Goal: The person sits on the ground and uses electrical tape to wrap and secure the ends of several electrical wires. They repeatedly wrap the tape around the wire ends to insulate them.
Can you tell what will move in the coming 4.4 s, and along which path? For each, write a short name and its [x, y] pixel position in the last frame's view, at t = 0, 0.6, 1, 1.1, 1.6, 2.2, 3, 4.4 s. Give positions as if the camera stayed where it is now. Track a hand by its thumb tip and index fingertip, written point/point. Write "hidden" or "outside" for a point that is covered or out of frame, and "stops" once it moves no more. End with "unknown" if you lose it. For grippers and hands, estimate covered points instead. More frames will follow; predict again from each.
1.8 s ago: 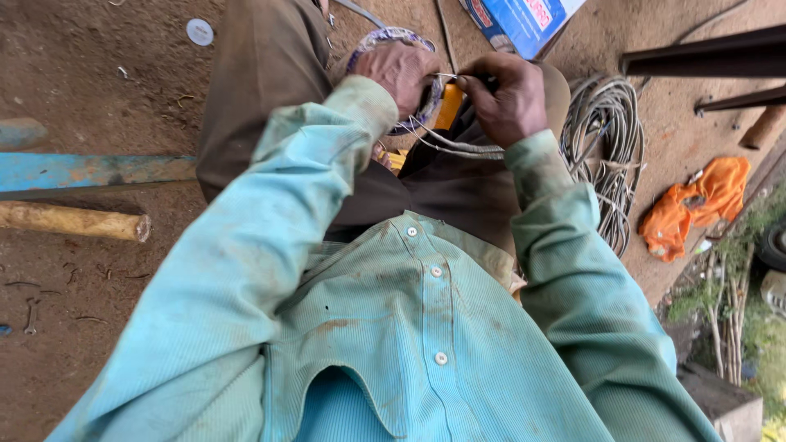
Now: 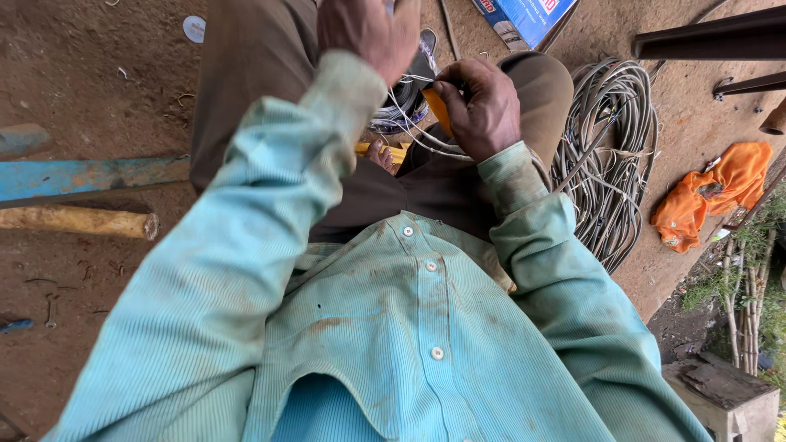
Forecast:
black tape strip with orange backing: [437, 109] [410, 95] [433, 56] [434, 60] outside [417, 70] hidden [429, 104]
grey cable end with spliced wires: [450, 139] [460, 143] [446, 138] [437, 138] [436, 115] [439, 111] [452, 123] [453, 124]
left hand: outside/[402, 6] [418, 97]/[420, 102] [437, 59]/[428, 50] [435, 62]/[423, 55] outside [431, 74]/[424, 67] [435, 84]/[433, 76] [405, 56]/[406, 56]
right hand: [440, 85]/[447, 82] [443, 96]/[443, 90] [437, 101]/[444, 88] [431, 98]/[437, 83] [427, 65]/[432, 57] [424, 63]/[426, 67] [439, 72]/[432, 69] [433, 67]/[435, 65]

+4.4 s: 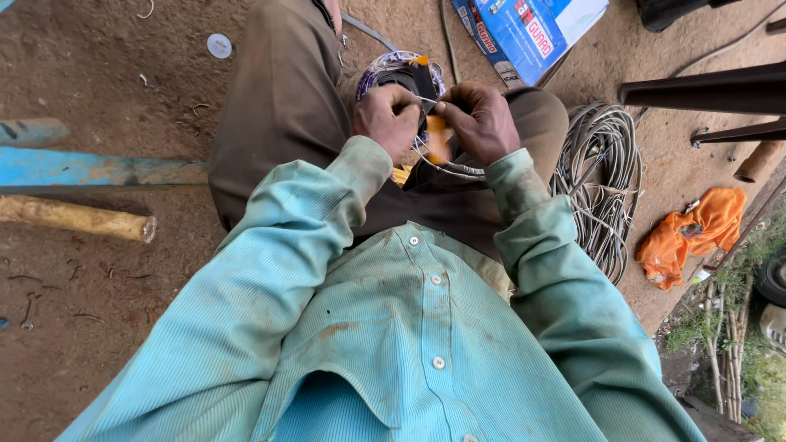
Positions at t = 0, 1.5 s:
black tape strip with orange backing: [436, 139] [418, 47]
grey cable end with spliced wires: [457, 157] [442, 147]
left hand: [417, 97]/[418, 97] [433, 72]/[428, 71]

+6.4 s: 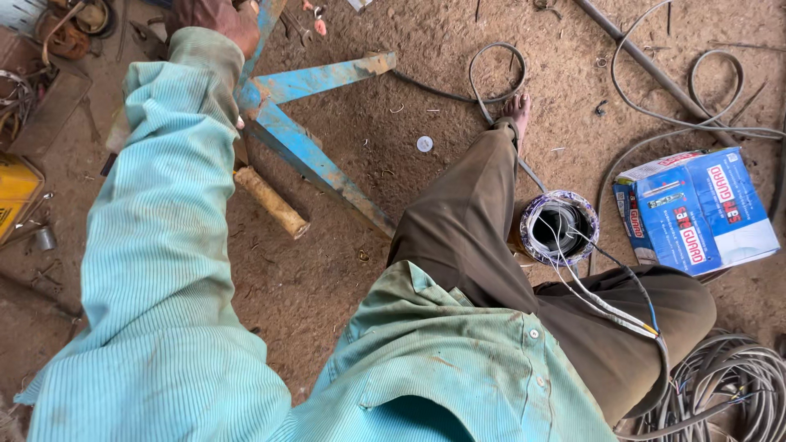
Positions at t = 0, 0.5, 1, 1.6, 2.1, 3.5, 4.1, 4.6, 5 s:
white electrical tape roll: hidden hidden [496, 77] [622, 287] [611, 285] [572, 271] [537, 252] [565, 279] [591, 286]
grey cable end with spliced wires: [620, 307] [620, 307] [620, 307] [620, 307] [620, 307] [620, 307] [624, 297] [606, 293] [610, 292]

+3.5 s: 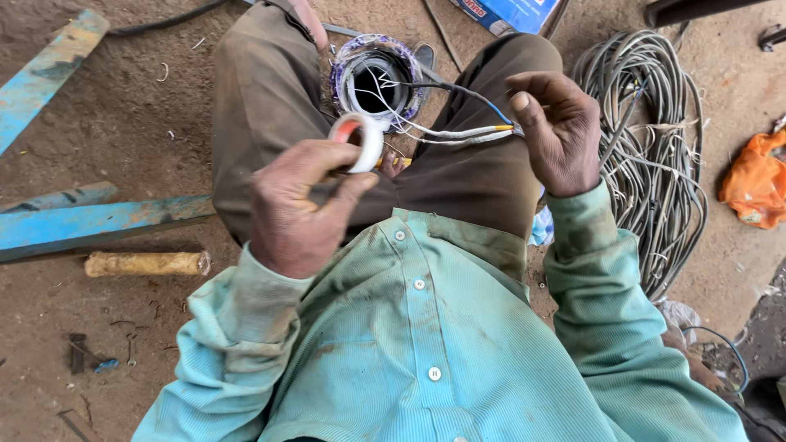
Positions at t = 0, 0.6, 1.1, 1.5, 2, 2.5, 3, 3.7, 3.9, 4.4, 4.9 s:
white electrical tape roll: [356, 142] [331, 140] [393, 137] [425, 119] [425, 118] [423, 121] [432, 98] [431, 70] [432, 65] [435, 52] hidden
grey cable end with spliced wires: [473, 123] [456, 108] [432, 121] [436, 117] [436, 117] [437, 117] [447, 105] [428, 112] [428, 107] [440, 99] [431, 99]
left hand: [372, 178]/[359, 154] [345, 166]/[335, 147] [392, 154]/[396, 144] [418, 129]/[422, 129] [416, 125]/[422, 127] [416, 126]/[422, 128] [433, 134]/[443, 108] [441, 76]/[426, 79] [435, 68]/[419, 81] [447, 82]/[438, 59] [425, 59]/[413, 76]
right hand: [506, 108]/[509, 92] [489, 104]/[494, 110] [440, 118]/[446, 80] [442, 117]/[448, 84] [440, 118]/[441, 97] [441, 116]/[439, 96] [447, 102]/[447, 98] [436, 97]/[444, 89] [440, 91]/[443, 80] [444, 94]/[443, 82] [442, 85]/[441, 79]

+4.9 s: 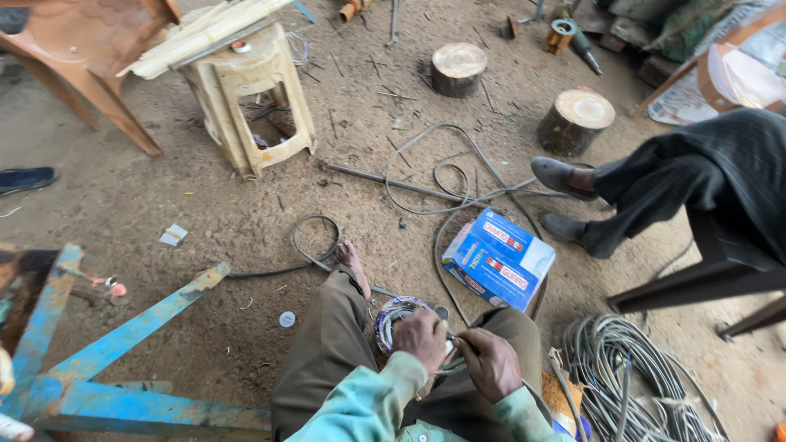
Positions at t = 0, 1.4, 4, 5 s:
grey cable end with spliced wires: [452, 350] [448, 357] [444, 365] [454, 360]
left hand: [447, 324]/[439, 334] [457, 330]/[449, 323] outside [463, 348]/[455, 329]
right hand: [459, 341]/[458, 338] [454, 349]/[458, 340] [459, 354]/[462, 348] [461, 360]/[461, 346]

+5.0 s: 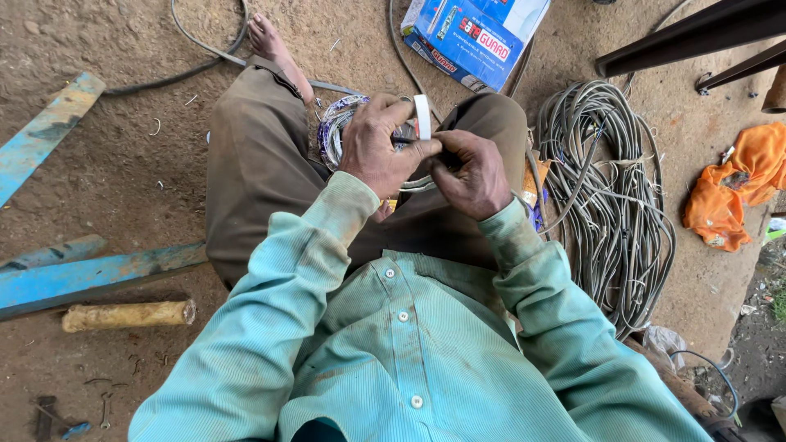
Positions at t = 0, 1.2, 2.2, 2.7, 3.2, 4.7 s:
white electrical tape roll: [420, 119] [421, 128] [408, 118] [408, 107] hidden [394, 114]
left hand: [433, 146]/[422, 122] [431, 162]/[425, 131] [430, 137]/[409, 133] [422, 130]/[412, 106] [403, 112]/[393, 126] [409, 118]/[407, 131]
right hand: [430, 161]/[431, 143] [434, 145]/[427, 134] [425, 133]/[418, 126] [425, 138]/[421, 126] [414, 137]/[418, 131] [408, 142]/[411, 132]

